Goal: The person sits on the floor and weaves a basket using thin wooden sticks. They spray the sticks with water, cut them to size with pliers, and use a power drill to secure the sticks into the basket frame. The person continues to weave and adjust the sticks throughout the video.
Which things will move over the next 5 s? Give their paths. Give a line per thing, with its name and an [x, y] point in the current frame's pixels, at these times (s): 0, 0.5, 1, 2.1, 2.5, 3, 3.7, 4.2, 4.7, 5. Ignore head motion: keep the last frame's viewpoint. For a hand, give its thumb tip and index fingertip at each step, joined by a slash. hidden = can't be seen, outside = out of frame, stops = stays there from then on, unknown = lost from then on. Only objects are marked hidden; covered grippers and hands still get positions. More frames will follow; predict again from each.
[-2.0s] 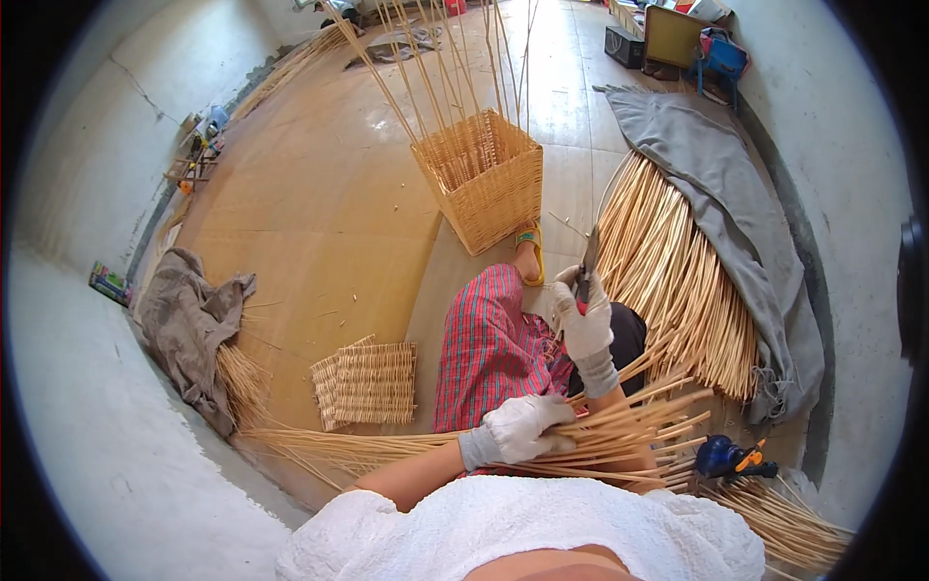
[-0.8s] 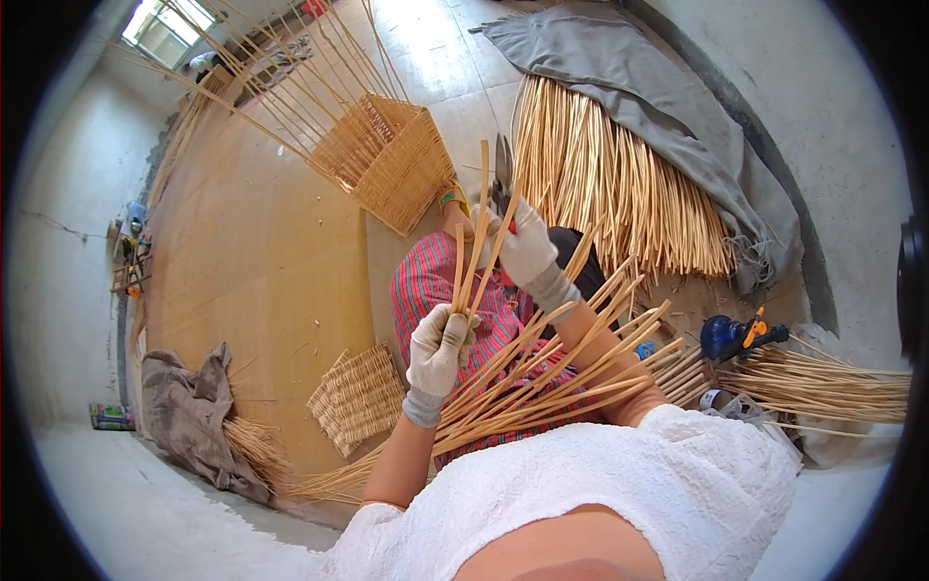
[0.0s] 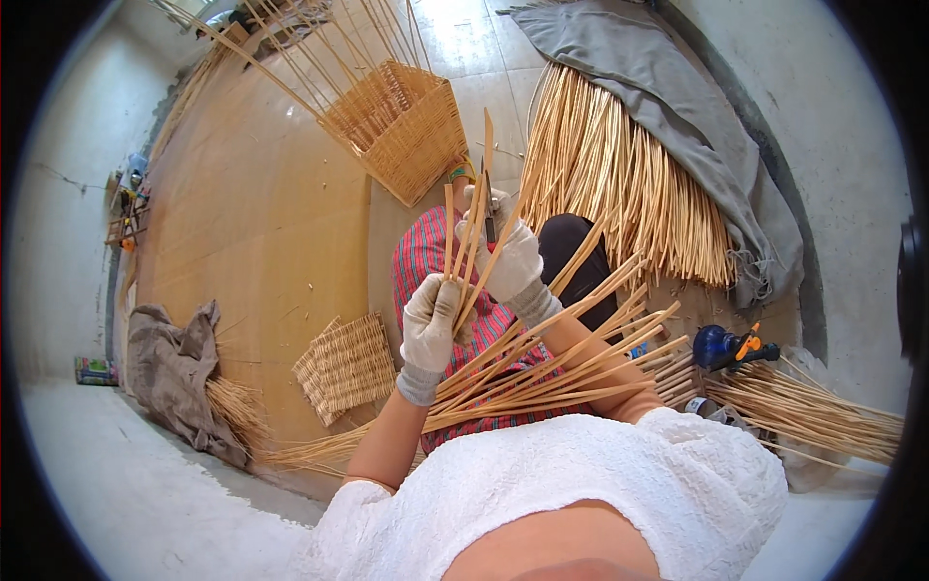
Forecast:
red-handled pruning shears: [488, 212] [491, 210] [488, 216] [485, 206] [468, 236] [509, 198] [509, 190] [504, 205] [491, 215] [481, 215]
bundle of thin wooden sticks: [491, 389] [480, 391] [478, 394] [467, 394] [466, 395] [437, 397] [459, 370] [459, 375] stops
left hand: [448, 281]/[465, 293] [457, 287]/[473, 292] [456, 283]/[477, 297] [438, 285]/[450, 289] [447, 287]/[446, 282] [530, 360]/[529, 343] [430, 280]/[440, 286] [441, 285]/[451, 288] stops
right hand: [466, 230]/[473, 198] [469, 236]/[469, 214] [472, 242]/[476, 233] [464, 227]/[468, 214] [450, 249]/[454, 234] [482, 206]/[480, 209] [481, 205]/[484, 199] [475, 216]/[481, 210] [466, 230]/[469, 218] [455, 234]/[457, 215]

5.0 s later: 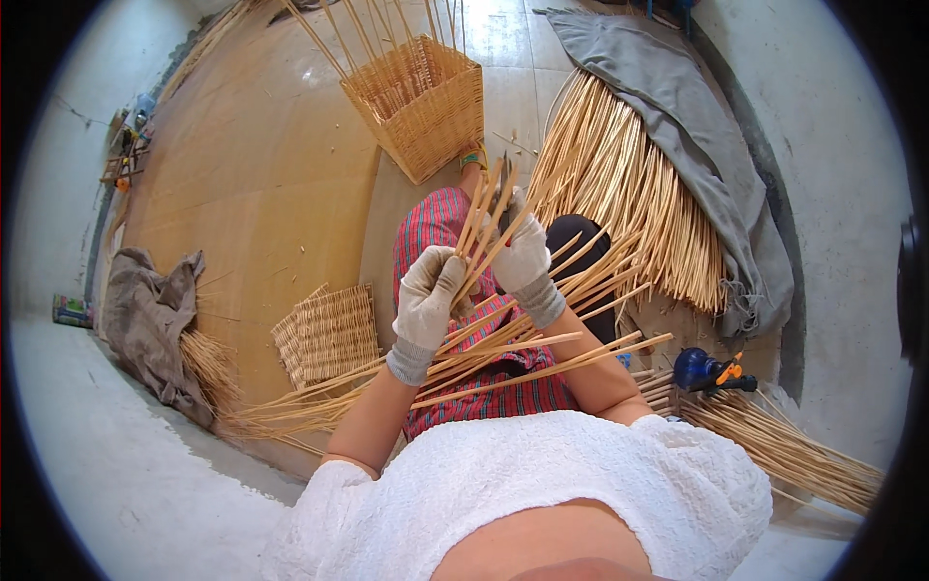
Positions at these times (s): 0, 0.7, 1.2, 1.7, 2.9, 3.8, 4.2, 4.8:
red-handled pruning shears: [505, 199] [488, 210] [533, 200] [523, 209] [485, 187] [514, 207] [516, 218] [513, 199]
bundle of thin wooden sticks: [457, 360] [456, 357] [473, 354] [461, 356] [453, 346] [420, 358] [399, 373] [455, 340]
left hand: [456, 259]/[467, 268] [457, 257]/[470, 269] [490, 288]/[498, 284] [550, 393]/[553, 377] [432, 249]/[456, 264] [450, 213]/[455, 213] [463, 212]/[453, 201] [467, 233]/[477, 243]
right hand: [477, 213]/[480, 194] [471, 223]/[477, 207] [512, 187]/[504, 194] [522, 182]/[504, 192] [463, 208]/[468, 196] [506, 195]/[506, 188] [507, 195]/[501, 197] [491, 205]/[496, 195]

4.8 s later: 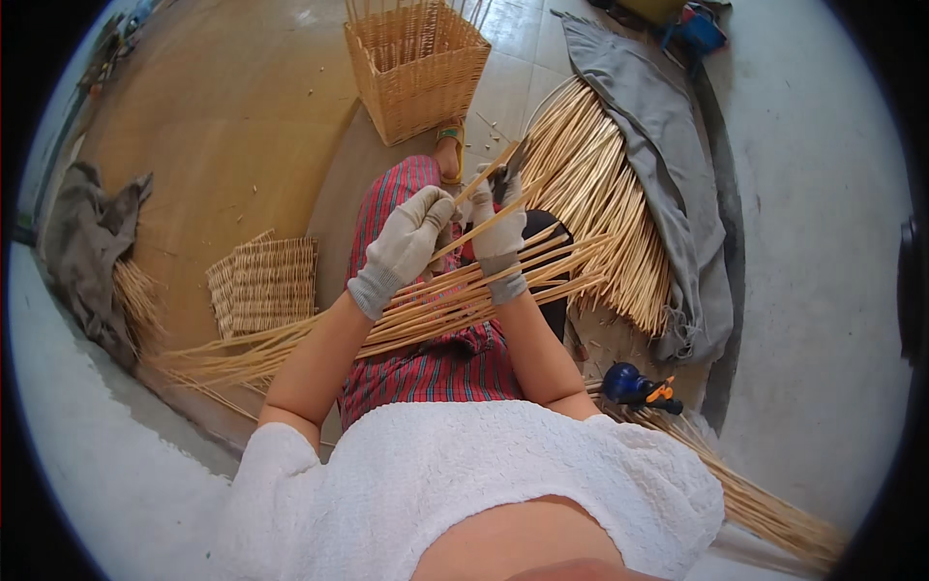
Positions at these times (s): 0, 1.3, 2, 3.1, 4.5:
red-handled pruning shears: [504, 180] [635, 289] [544, 359] [563, 362] [563, 362]
bundle of thin wooden sticks: [414, 312] [452, 301] [439, 258] [421, 288] [704, 329]
left hand: [448, 203]/[454, 216] [453, 375]/[442, 273] [443, 290]/[451, 269] [499, 324]/[514, 294] [740, 315]/[707, 309]
right hand: [475, 180]/[482, 172] [633, 264]/[636, 272] [533, 365]/[551, 365] [558, 305]/[566, 297] [591, 407]/[604, 407]

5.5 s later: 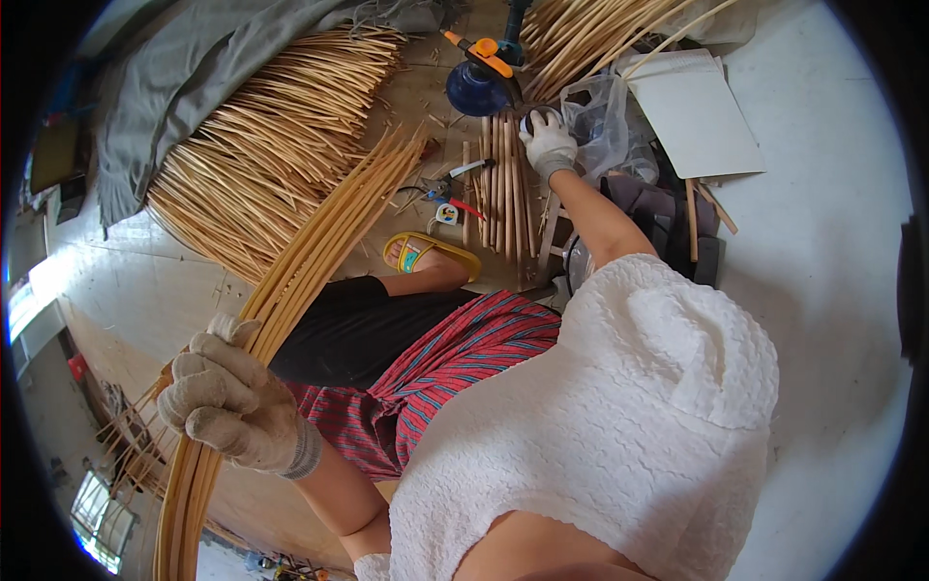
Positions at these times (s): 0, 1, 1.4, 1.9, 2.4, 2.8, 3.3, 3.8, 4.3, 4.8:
bundle of thin wooden sticks: [254, 334] [244, 337] [243, 322] [213, 354] [288, 379] [337, 369] [386, 369] [319, 364] [214, 44] hidden
clear plastic bag: [604, 128] [629, 147] [636, 152] [636, 152] [636, 152] [636, 152] [636, 152] [636, 152] hidden hidden
left hand: [192, 414]/[237, 413] [189, 425]/[229, 411] [179, 405]/[229, 401] [186, 397]/[221, 377] [157, 520]/[186, 527] [230, 492]/[254, 480] [451, 353]/[444, 347] [457, 234]/[465, 219] [531, 165]/[498, 117] [396, 452]/[398, 418]
right hand: [532, 135]/[539, 114] [650, 173]/[649, 167] [477, 193]/[452, 130] [345, 182]/[338, 167] [447, 192]/[445, 178] [519, 133]/[533, 130] [527, 120]/[542, 114] [530, 127]/[529, 113] [524, 108]/[526, 93] [484, 37]/[499, 45]

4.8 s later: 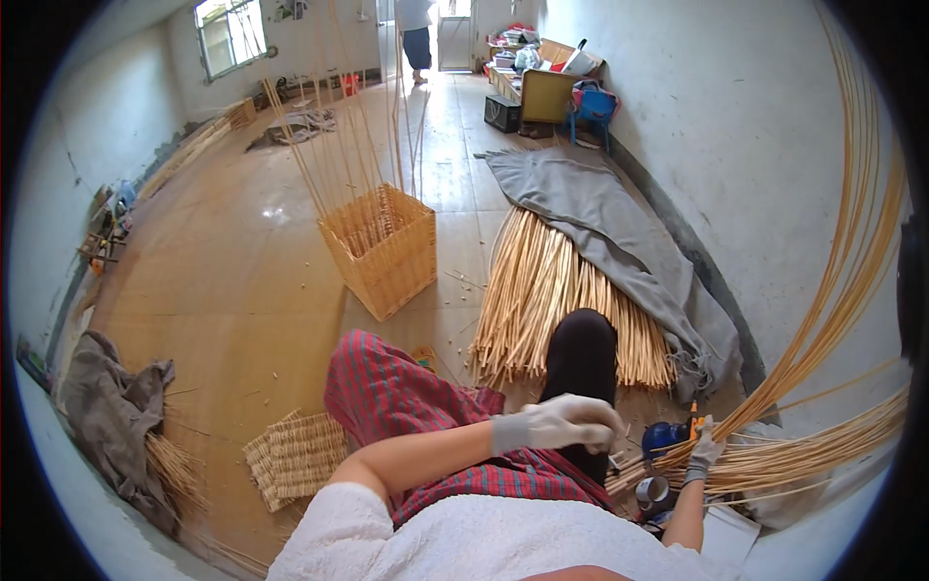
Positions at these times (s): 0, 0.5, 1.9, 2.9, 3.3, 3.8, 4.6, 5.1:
bundle of thin wooden sticks: [827, 312] [727, 286] [608, 277] stops
left hand: [607, 433]/[617, 431] [422, 405]/[435, 394] [480, 416]/[484, 415] [436, 422]/[443, 413] [384, 406]/[388, 398] [346, 435]/[339, 426] [371, 423]/[352, 404] [470, 449]/[466, 448]
right hand: [710, 417]/[707, 427] [665, 347]/[667, 357] [554, 329]/[560, 318] [512, 276]/[509, 262] [508, 323]/[508, 309] [539, 314]/[537, 309] [542, 449]/[542, 448] [703, 416]/[714, 407]

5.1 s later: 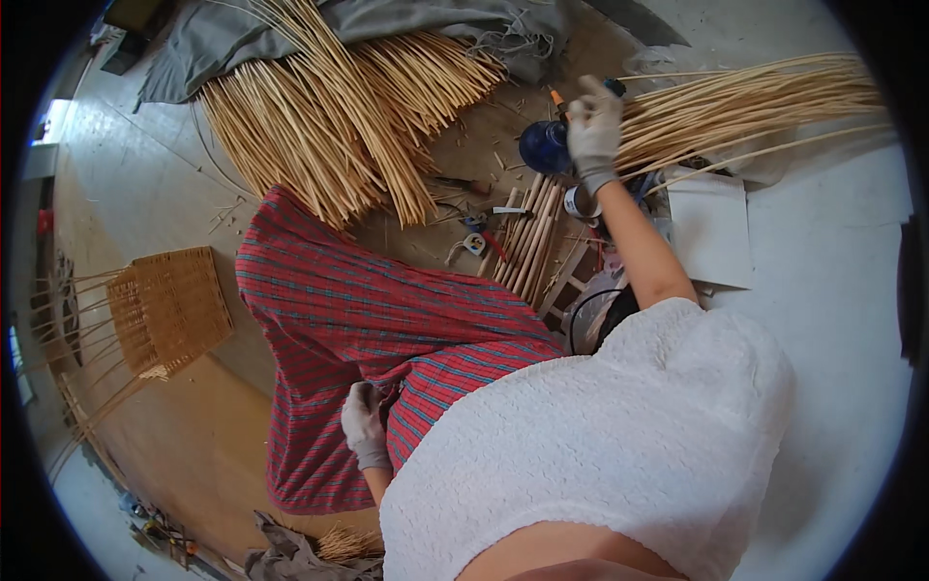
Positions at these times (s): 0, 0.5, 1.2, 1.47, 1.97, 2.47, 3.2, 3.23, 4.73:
square wicker basket with long upright stakes: [170, 309] [170, 309] [170, 309] [170, 309] [170, 309] [170, 309] [208, 346] [213, 348] [269, 343]
teal cordless power drill: [610, 90] [613, 83] [618, 71] outside [250, 412] [261, 307] [261, 329] [263, 332] [253, 403]
left hand: [375, 391]/[373, 388] [284, 489]/[284, 486] [317, 432]/[315, 430] [375, 402]/[364, 389] [234, 441]/[228, 388] [198, 389]/[180, 384] [256, 369]/[243, 368] [264, 372]/[252, 372] [278, 379]/[275, 381]
right hand: [577, 110]/[585, 90] [591, 80]/[606, 80] [624, 54]/[638, 49] outside [301, 409]/[222, 373] [266, 313]/[273, 317] [278, 345]/[290, 345] [280, 348]/[292, 347] [289, 412]/[274, 387]

